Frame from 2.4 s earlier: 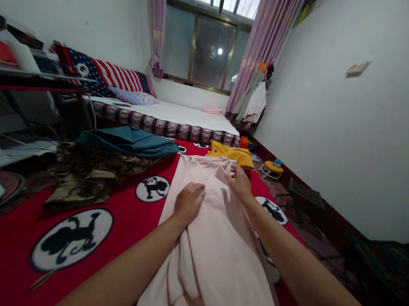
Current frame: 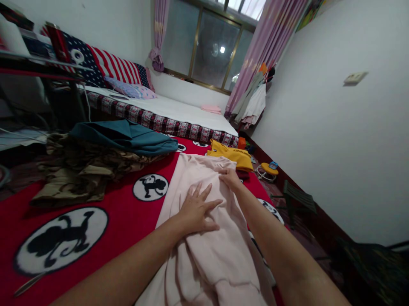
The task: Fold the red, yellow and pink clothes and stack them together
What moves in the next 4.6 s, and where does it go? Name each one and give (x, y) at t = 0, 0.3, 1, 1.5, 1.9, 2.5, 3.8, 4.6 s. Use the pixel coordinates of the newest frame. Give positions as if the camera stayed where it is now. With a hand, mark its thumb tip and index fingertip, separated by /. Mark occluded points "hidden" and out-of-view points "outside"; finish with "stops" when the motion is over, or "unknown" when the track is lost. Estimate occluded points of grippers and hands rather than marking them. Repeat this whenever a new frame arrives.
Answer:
pink sweatshirt: (208, 221) (207, 224) (208, 242) (208, 239) (218, 184) (209, 195) (204, 192) hidden
left hand: (218, 231)/(222, 202) (215, 243)/(224, 209) (151, 256)/(190, 257) (153, 282)/(173, 298) (190, 171)/(190, 175) (177, 212)/(180, 206) (192, 168)/(179, 159) (158, 129)/(167, 120)
right hand: (218, 177)/(216, 173) (220, 180)/(216, 171) (258, 283)/(247, 251) (239, 294)/(227, 274) unknown

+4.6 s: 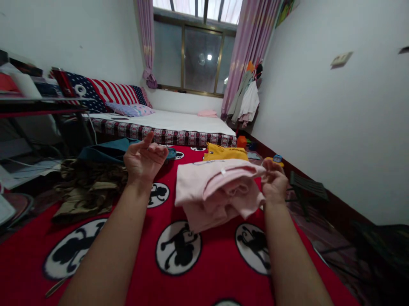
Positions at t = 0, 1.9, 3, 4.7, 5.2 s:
pink sweatshirt: hidden (234, 181) (203, 194) (200, 196) (200, 195)
left hand: (147, 140)/(154, 131) (214, 177)/(211, 160) (190, 172)/(188, 166) unknown

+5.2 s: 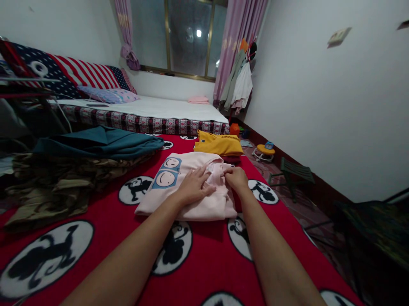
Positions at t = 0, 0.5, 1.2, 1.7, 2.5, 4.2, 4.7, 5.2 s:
pink sweatshirt: (190, 187) (187, 186) (197, 168) (223, 128) (222, 143) (227, 147) stops
teal jacket: (102, 143) (102, 143) (102, 143) (102, 143) (102, 143) (115, 145) (140, 175) (163, 201)
left hand: (213, 186)/(212, 171) (208, 187)/(213, 183) (156, 166)/(158, 165) (159, 168)/(163, 167) (161, 168)/(164, 168) (128, 147)/(111, 147) (208, 203)/(212, 198) (151, 179)/(145, 157)

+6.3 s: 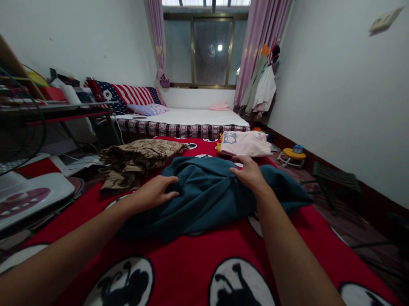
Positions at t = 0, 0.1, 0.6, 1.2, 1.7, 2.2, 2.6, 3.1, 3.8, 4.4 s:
teal jacket: (208, 194) (208, 200) (205, 209) (221, 222) (202, 188) (208, 187) (208, 186) (206, 190) (206, 196) (203, 195)
brown camouflage garment: (135, 158) (135, 158) (135, 158) (135, 158) (135, 158) (135, 158) (135, 158) (143, 155) (150, 148) (154, 143)
left hand: (180, 196)/(180, 192) (180, 214)/(180, 212) (196, 195)/(193, 171) outside/(251, 300) (168, 146)/(171, 132) (182, 232)/(198, 206) (187, 215)/(196, 201) (143, 182)/(143, 152) (152, 161)/(151, 146) (162, 156)/(163, 141)
right hand: (232, 168)/(231, 158) (227, 174)/(231, 160) (235, 168)/(240, 162) (211, 205)/(201, 184) (261, 156)/(277, 147) (238, 198)/(232, 173) (240, 185)/(235, 177) (242, 181)/(237, 177) stops

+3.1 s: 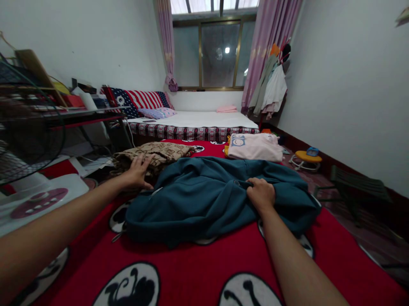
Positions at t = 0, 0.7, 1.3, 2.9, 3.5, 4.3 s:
teal jacket: (214, 196) (214, 203) (211, 201) (197, 221) (201, 221) (212, 232)
brown camouflage garment: (152, 159) (159, 151) (163, 146) (154, 150) stops
left hand: (152, 185)/(153, 155) (160, 164)/(160, 149) (171, 160)/(172, 145) unknown
right hand: (252, 187)/(246, 182) (251, 187)/(245, 184) (251, 187)/(245, 184) (294, 233)/(279, 219) (245, 192)/(250, 173) (248, 189)/(249, 186)

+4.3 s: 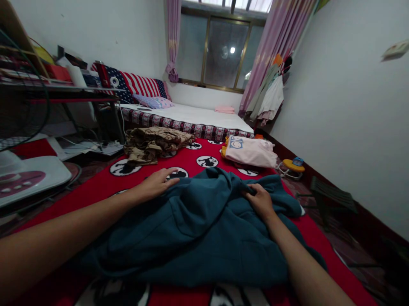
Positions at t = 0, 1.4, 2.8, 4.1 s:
teal jacket: (204, 229) (203, 224) (203, 189) (190, 230)
left hand: (179, 183)/(178, 170) (141, 251)/(179, 228) (141, 173)/(152, 168) (158, 149)/(159, 154)
right hand: (242, 190)/(243, 188) (247, 213)/(245, 190) (269, 215)/(257, 202) (275, 191)/(276, 192)

